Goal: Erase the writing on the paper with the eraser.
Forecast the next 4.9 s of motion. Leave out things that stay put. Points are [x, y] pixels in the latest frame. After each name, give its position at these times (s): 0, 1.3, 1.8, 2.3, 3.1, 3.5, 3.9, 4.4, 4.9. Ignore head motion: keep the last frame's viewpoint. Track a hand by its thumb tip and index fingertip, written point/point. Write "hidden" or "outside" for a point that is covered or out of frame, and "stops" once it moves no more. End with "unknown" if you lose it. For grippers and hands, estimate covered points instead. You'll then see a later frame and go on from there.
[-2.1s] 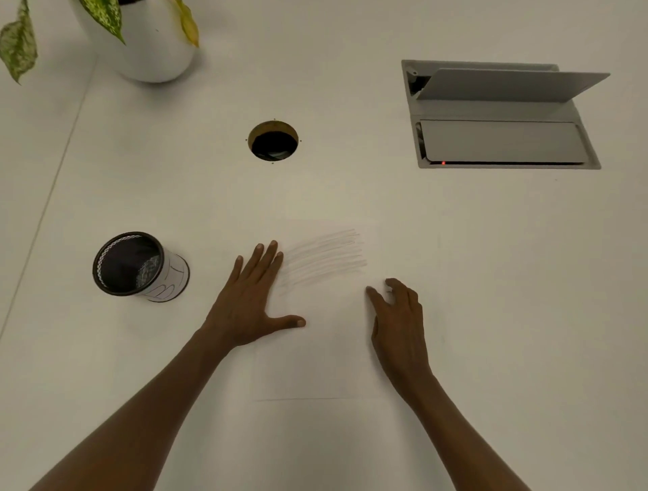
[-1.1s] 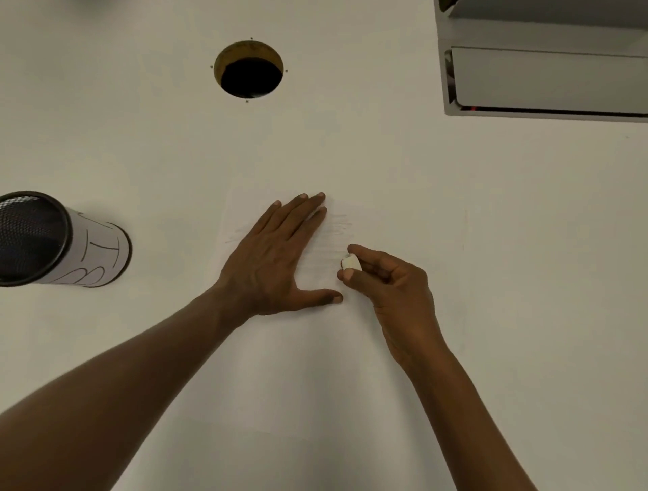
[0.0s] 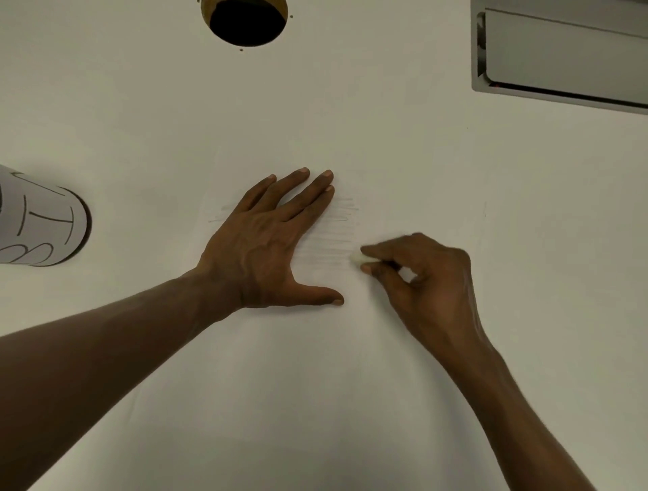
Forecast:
small white eraser: [361, 258] [359, 191] [358, 223] [350, 185] [349, 206] [357, 226] [352, 241] [352, 276] [348, 213]
right hand: [369, 257]/[368, 244] [371, 193]/[369, 182] [369, 218]/[364, 210] [362, 183]/[355, 176] [364, 205]/[357, 198] [374, 228]/[367, 219] [369, 244]/[360, 236] [364, 270]/[357, 261] [360, 213]/[355, 207]

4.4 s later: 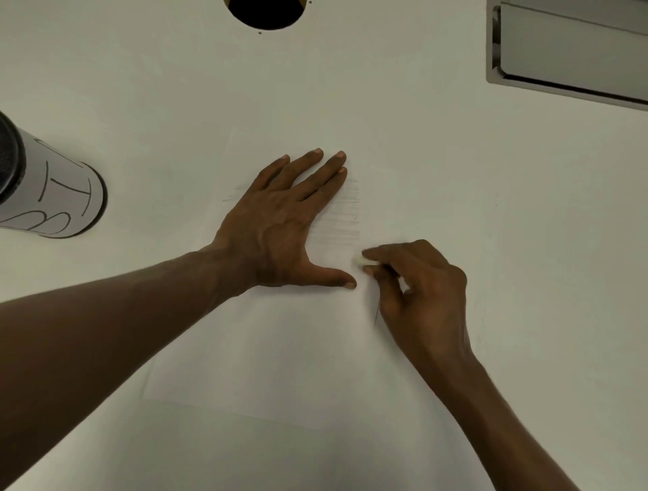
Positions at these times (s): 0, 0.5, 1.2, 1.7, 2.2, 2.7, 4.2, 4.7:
small white eraser: [364, 260] [362, 198] [359, 198] [363, 177] [364, 215] [354, 169] [356, 184] [363, 251]
right hand: [377, 254]/[370, 244] [374, 198]/[370, 192] [369, 192]/[366, 183] [373, 176]/[370, 169] [373, 210]/[367, 200] [364, 165]/[360, 158] [361, 193]/[359, 200] [357, 247]/[356, 254]

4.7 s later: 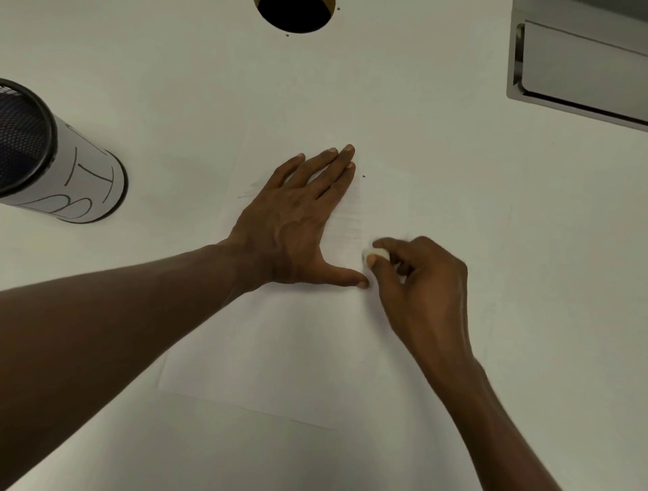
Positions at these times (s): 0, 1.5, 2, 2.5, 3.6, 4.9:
small white eraser: [376, 255] [384, 189] [381, 191] [357, 186] [353, 165] [358, 241]
left hand: [367, 275]/[345, 159] [370, 271]/[343, 164] [355, 269]/[328, 166] [357, 274]/[328, 166] [360, 269]/[322, 158] [360, 272]/[319, 156]
right hand: [371, 251]/[368, 258] [355, 164]/[391, 206] [380, 196]/[375, 184] [360, 189]/[360, 178] [359, 166]/[360, 157] [354, 241]/[355, 236]

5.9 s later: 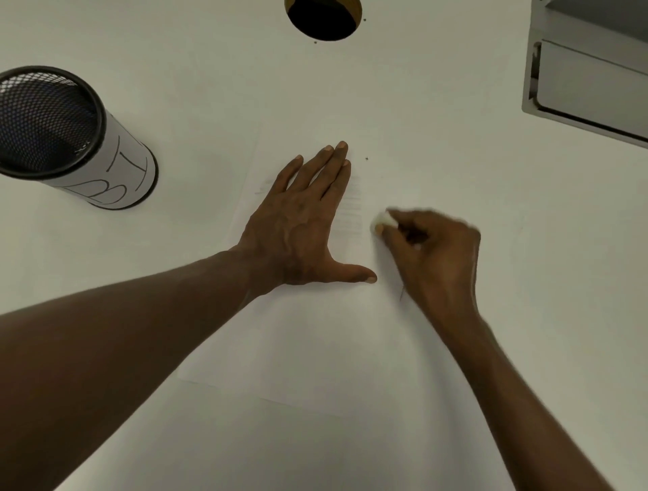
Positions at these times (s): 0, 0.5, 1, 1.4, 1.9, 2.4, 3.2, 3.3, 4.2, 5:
small white eraser: [384, 222] [368, 239] [362, 172] [362, 159] [365, 207] [379, 216] [364, 242] [361, 227] [352, 176] [350, 140]
left hand: [377, 271]/[341, 158] [375, 268]/[340, 159] [377, 270]/[340, 158] [378, 268]/[342, 158] [377, 268]/[341, 159] [373, 258]/[339, 158] [351, 261]/[317, 157] stops
right hand: [378, 236]/[382, 221] [364, 243]/[366, 231] [363, 181]/[367, 168] [363, 169]/[367, 156] [359, 208]/[363, 196] [378, 212]/[379, 207] [362, 239]/[366, 225] [356, 225]/[361, 212] [348, 179]/[354, 168] [349, 145]/[352, 138]

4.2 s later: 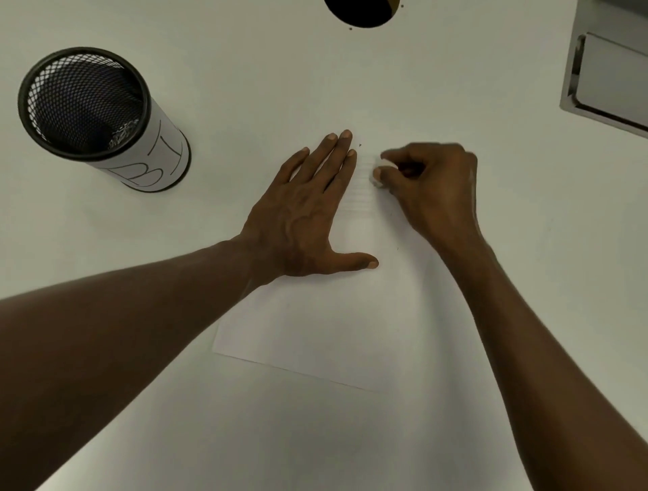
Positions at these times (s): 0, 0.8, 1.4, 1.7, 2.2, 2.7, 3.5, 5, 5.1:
small white eraser: [382, 169] [383, 132] [381, 167] [375, 177] [376, 148] [372, 166] [377, 194] [375, 211] [388, 231]
right hand: [378, 171]/[384, 161] [381, 136]/[385, 130] [376, 152]/[378, 143] [367, 179]/[369, 167] [371, 142]/[375, 139] [370, 161]/[374, 161] [373, 190]/[381, 180] [374, 217]/[375, 205] [386, 233]/[385, 221]

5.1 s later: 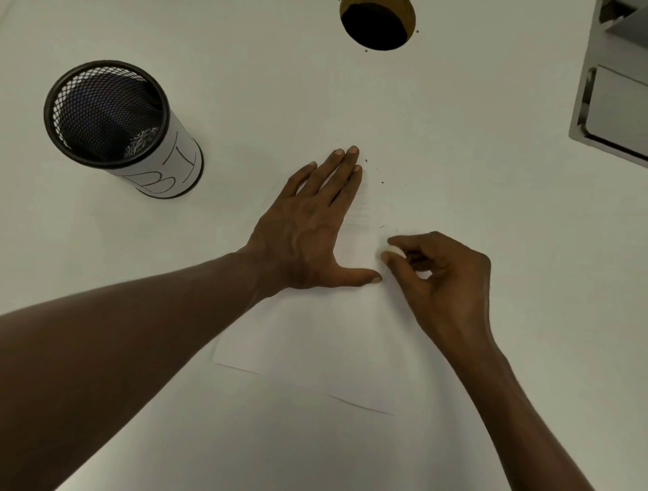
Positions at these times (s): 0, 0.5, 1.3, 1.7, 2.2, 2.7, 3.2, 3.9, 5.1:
small white eraser: [393, 251] [426, 205] [428, 173] [429, 155] [393, 202] [370, 179] [369, 228] [370, 204] [363, 204]
left hand: [380, 270]/[351, 163] [379, 261]/[352, 162] [372, 251]/[346, 165] [369, 256]/[347, 161] [366, 257]/[339, 163] stops
right hand: [391, 252]/[390, 241] [418, 196]/[411, 196] [413, 166]/[397, 180] [393, 144]/[400, 163] [391, 206]/[385, 189] [370, 186]/[376, 174] [372, 228]/[369, 211] [372, 217]/[365, 197] [363, 195]/[358, 184]

